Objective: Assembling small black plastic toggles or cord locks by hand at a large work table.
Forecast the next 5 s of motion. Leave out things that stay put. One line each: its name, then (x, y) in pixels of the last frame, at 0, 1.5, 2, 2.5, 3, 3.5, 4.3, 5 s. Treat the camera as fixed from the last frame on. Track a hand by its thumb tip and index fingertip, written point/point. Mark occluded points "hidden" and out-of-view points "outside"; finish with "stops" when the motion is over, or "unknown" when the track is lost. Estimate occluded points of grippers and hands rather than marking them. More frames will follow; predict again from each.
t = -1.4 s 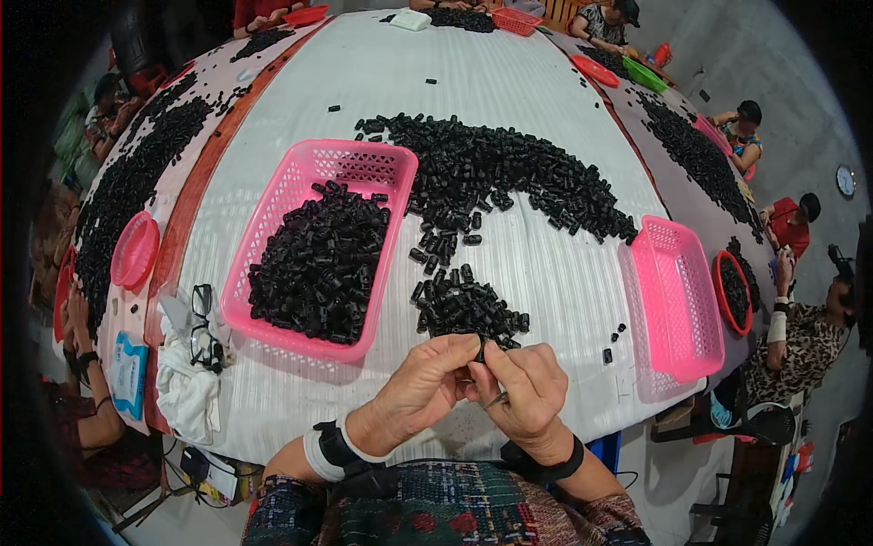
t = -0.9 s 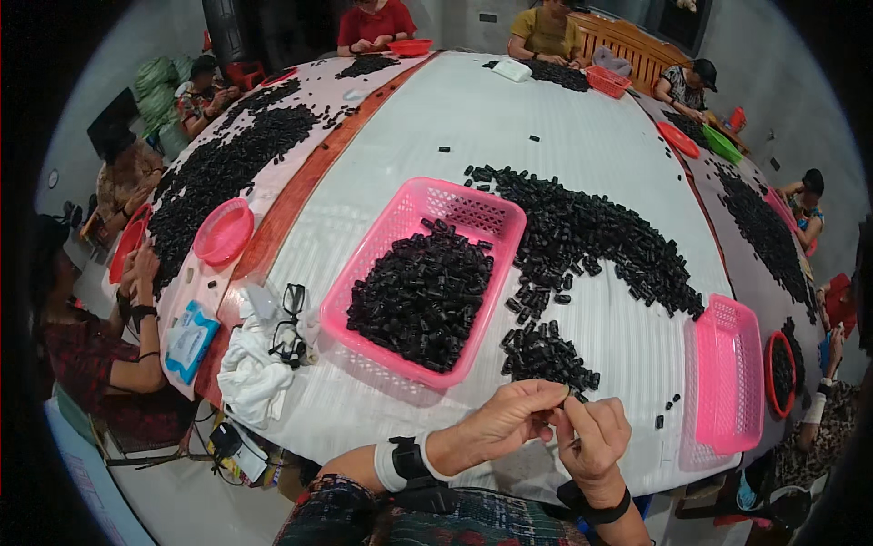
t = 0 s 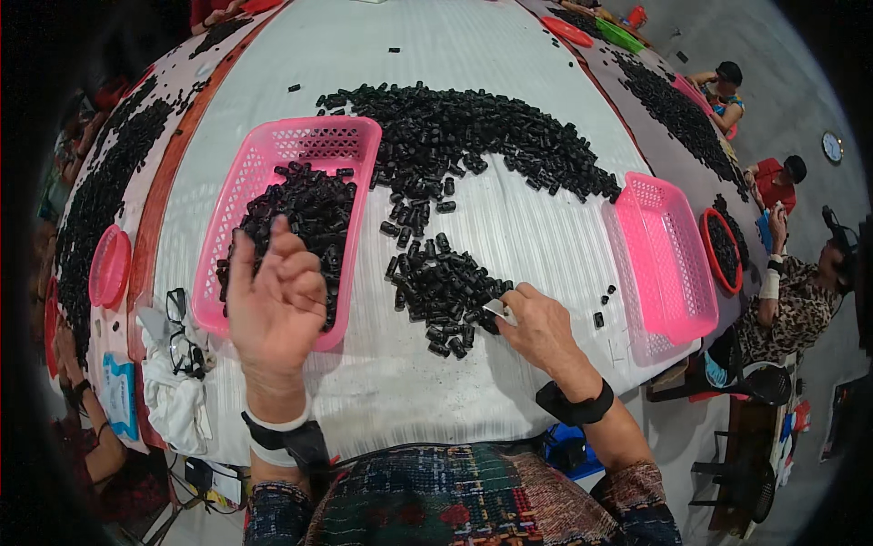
small metal blade tool: (496, 308) (531, 366) (511, 357) (507, 357) (511, 363) (522, 357) (515, 356) (497, 314)
black plastic toggle: hidden (496, 307) (483, 304) (474, 307) (478, 313) (480, 315) stops
left hand: (241, 234)/(283, 219) (481, 298)/(504, 300) (470, 299)/(489, 302) (459, 300)/(480, 302) (463, 306)/(479, 309) (463, 308)/(481, 309) (463, 308)/(480, 306) (463, 308)/(475, 315)
right hand: (502, 320)/(505, 305) (501, 325)/(513, 302) (490, 329)/(503, 305) (479, 330)/(491, 306) (484, 333)/(493, 313) (484, 330)/(498, 311) (480, 334)/(491, 314) (506, 323)/(508, 325)

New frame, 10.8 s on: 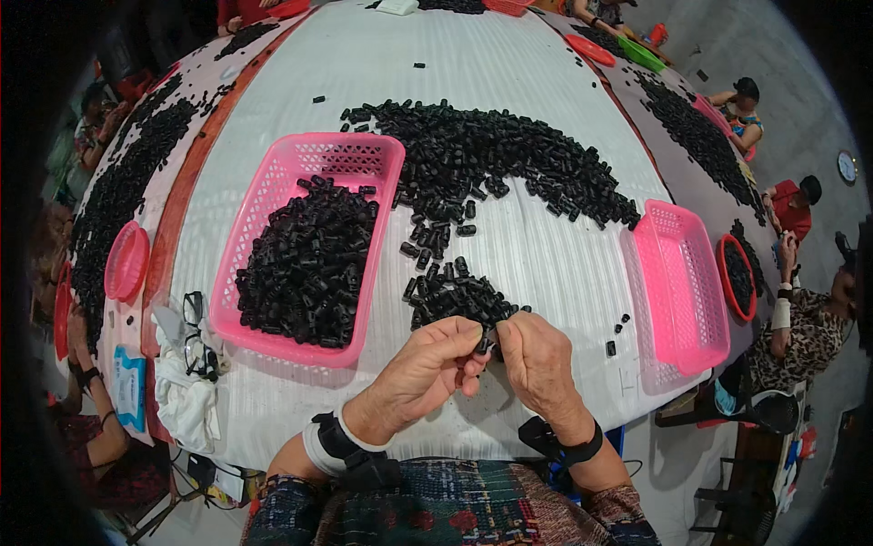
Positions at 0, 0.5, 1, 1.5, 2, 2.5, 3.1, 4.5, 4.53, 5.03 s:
small metal blade tool: (494, 334) (517, 379) (512, 381) (516, 388) (507, 350) (496, 357) (518, 361) (517, 392) stops
left hand: (475, 327)/(480, 338) (484, 328)/(497, 340) (471, 322)/(489, 334) (470, 324)/(482, 336) (253, 235)/(281, 236) (424, 287)/(436, 296) (480, 333)/(490, 326) (474, 334)/(491, 337) stops
right hand: (499, 328)/(506, 337) (498, 354)/(507, 330) (486, 353)/(500, 331) (498, 346)/(499, 343) (509, 367)/(511, 346) (500, 367)/(506, 346) (496, 356)/(508, 335) (488, 358)/(500, 345) stops

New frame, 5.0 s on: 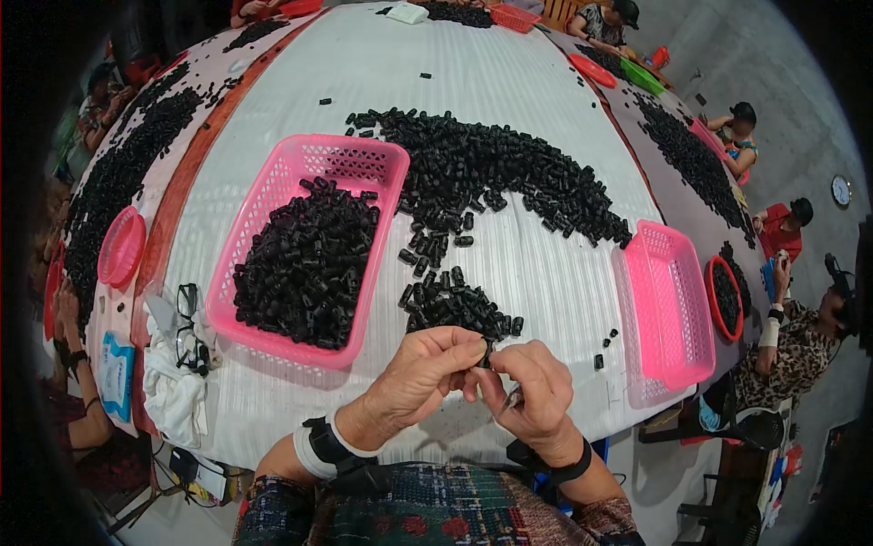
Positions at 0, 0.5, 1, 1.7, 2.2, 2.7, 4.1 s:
small metal blade tool: (513, 397) (516, 397) (527, 375) (495, 345) stops
right hand: (485, 366)/(500, 357) (485, 369)/(499, 357) (502, 373)/(510, 364) (500, 345)/(507, 354) (493, 346)/(503, 352) (506, 333)/(510, 348) (502, 338)/(508, 351)

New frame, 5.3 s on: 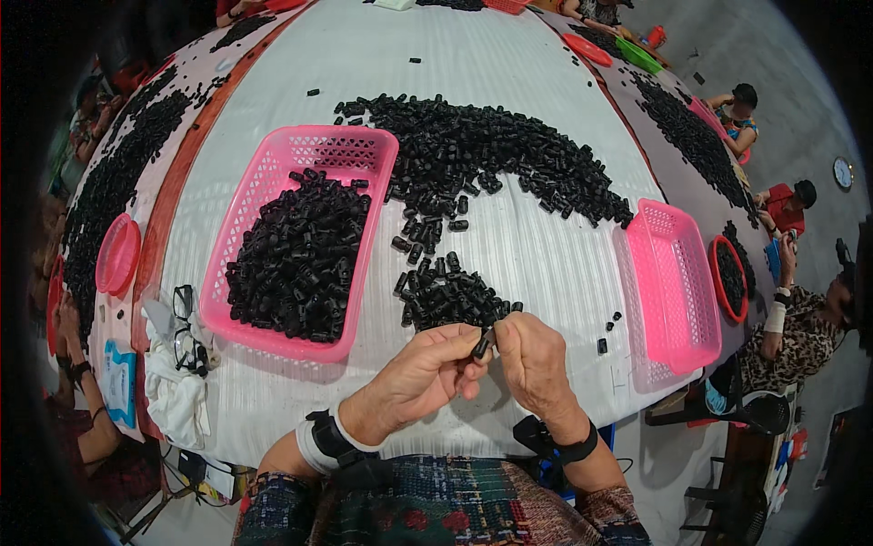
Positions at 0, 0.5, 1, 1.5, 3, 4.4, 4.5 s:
small metal blade tool: (492, 334) (486, 337) (505, 379) (504, 401) (481, 345) (536, 348) (538, 347)
left hand: (475, 330)/(484, 345) (472, 327)/(481, 339) (467, 322)/(479, 336) (467, 332)/(486, 337) (306, 234)/(337, 230) (471, 335)/(487, 342) (472, 335)/(488, 343)
right hand: (497, 326)/(502, 335) (493, 330)/(499, 342) (477, 355)/(495, 324) (486, 356)/(494, 341) (491, 355)/(487, 337) (496, 351)/(494, 326) (497, 349)/(495, 325)

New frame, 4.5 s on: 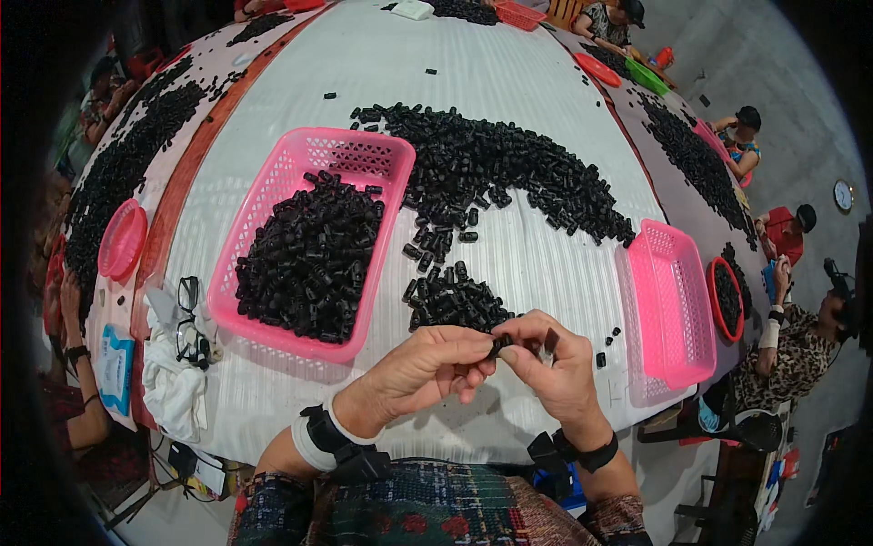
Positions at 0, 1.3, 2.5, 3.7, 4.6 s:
small metal blade tool: (543, 355) (497, 395) (496, 340) (489, 334) (486, 336)
black plastic toggle: (501, 345) (482, 336) (486, 348) (480, 344) (477, 344)
left hand: (480, 342)/(494, 349) (466, 329)/(485, 333) (475, 334)/(485, 351) (472, 330)/(479, 345) (472, 328)/(481, 338)
right hand: (503, 356)/(503, 332) (488, 352)/(491, 334) (501, 334)/(502, 340) (495, 326)/(501, 336) (493, 328)/(500, 338)

